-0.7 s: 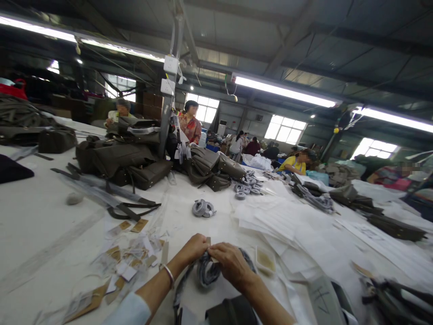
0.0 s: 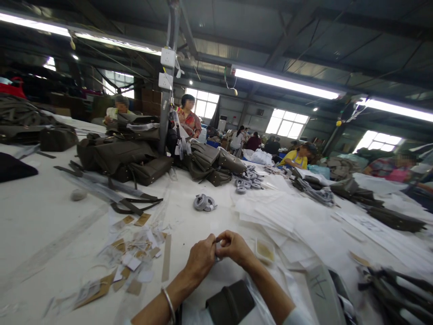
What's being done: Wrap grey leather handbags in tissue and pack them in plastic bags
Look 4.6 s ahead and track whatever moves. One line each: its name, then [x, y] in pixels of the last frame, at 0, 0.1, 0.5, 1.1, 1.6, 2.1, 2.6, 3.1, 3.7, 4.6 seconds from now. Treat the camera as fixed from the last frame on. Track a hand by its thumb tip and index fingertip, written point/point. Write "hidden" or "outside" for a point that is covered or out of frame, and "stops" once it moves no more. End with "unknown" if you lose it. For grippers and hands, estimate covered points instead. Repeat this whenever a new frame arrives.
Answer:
coiled tissue-wrapped strap: [218, 250] [219, 254] [219, 255] [219, 266] [209, 272] [211, 272] [213, 265] [215, 264] [213, 266] [207, 266]
left hand: [213, 245]/[216, 247] [216, 248]/[217, 248] [219, 264]/[219, 248] [219, 271]/[217, 267] [213, 264]/[214, 263] [215, 265]/[216, 263] [217, 258]/[215, 260] [217, 256]/[215, 258] [216, 256]/[214, 258] [213, 253]/[210, 256]
right hand: [219, 256]/[218, 246] [219, 256]/[218, 249] [219, 257]/[221, 258] [223, 259]/[218, 263] [219, 261]/[212, 258] [217, 285]/[218, 254] outside outside outside [214, 251]/[222, 252]

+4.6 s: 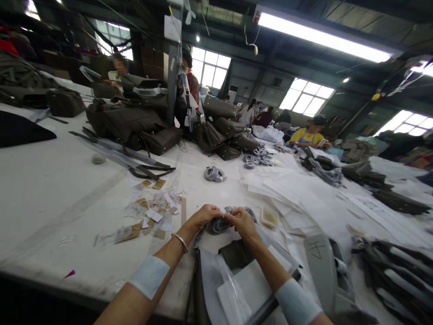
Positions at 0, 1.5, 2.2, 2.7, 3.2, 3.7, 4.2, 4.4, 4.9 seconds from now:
hang tag set with string: [127, 233] [127, 233] [154, 237] [185, 271] [197, 261] [194, 258] [197, 262] [197, 265] [195, 266]
left hand: [224, 215]/[221, 217] [120, 223]/[116, 224] [157, 224]/[152, 230] [199, 228]/[200, 225] [193, 243]/[201, 220] [193, 236]/[193, 216] [194, 238]/[192, 220] [194, 239]/[191, 220] [185, 244]/[190, 231]
right hand: [225, 213]/[232, 215] [219, 224]/[214, 218] [215, 243]/[213, 228] [207, 243]/[206, 251] [221, 234]/[218, 240] [217, 247]/[215, 244] [201, 260]/[204, 258] [202, 256]/[207, 261] [217, 253]/[227, 256]

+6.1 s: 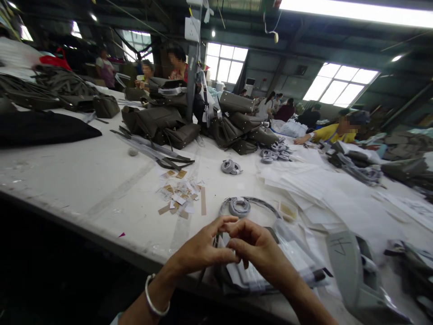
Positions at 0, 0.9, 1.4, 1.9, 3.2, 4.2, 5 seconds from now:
hang tag set with string: [225, 242] [239, 250] [254, 238] [247, 235] [239, 235] [221, 224] [220, 224]
left hand: [236, 255]/[237, 226] [233, 247]/[231, 270] [217, 215]/[217, 212] [221, 216]/[225, 217] [218, 217]/[219, 222] [219, 210]/[217, 217] [219, 212]/[220, 214]
right hand: [228, 241]/[234, 239] [250, 256]/[255, 258] [236, 216]/[233, 213] [227, 220]/[225, 221] [222, 218]/[222, 220] [220, 217]/[214, 212] [216, 221]/[221, 226]

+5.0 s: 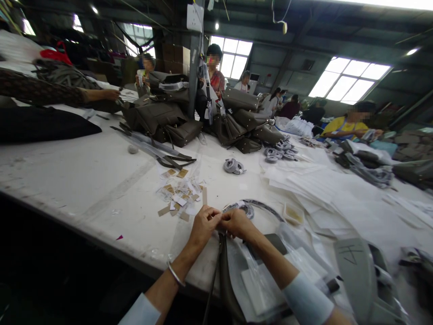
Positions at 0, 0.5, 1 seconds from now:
hang tag set with string: [222, 227] [220, 220] [216, 217]
left hand: [221, 215]/[222, 217] [217, 223]/[214, 210] [209, 217]/[210, 220]
right hand: [218, 224]/[223, 230] [220, 216]/[222, 218] [219, 221]/[215, 221]

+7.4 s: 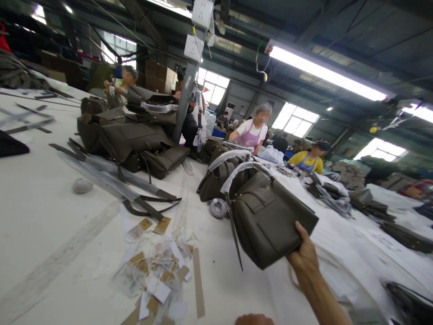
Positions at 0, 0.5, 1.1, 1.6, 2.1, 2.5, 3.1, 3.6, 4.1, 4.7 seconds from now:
grey leather handbag with clasp: [269, 219] [293, 302] outside outside outside outside outside outside outside outside
right hand: [292, 222]/[292, 217] outside/[315, 282] outside outside outside outside outside outside outside outside

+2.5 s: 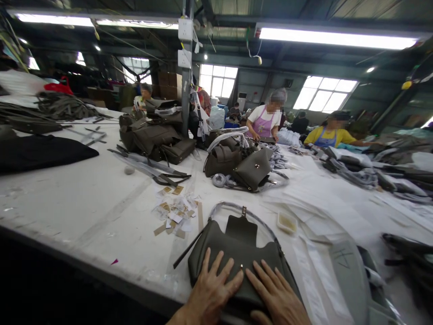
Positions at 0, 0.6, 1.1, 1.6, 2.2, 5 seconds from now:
left hand: [231, 295]/[245, 275] [235, 310]/[238, 279] [219, 303]/[215, 259] [219, 273]/[221, 244] [233, 254]/[229, 230] [234, 292]/[241, 277]
right hand: [255, 309]/[246, 274] [235, 277]/[230, 260] [235, 281]/[234, 251] [232, 277]/[232, 248] [231, 275]/[232, 247] [317, 206]/[315, 208]

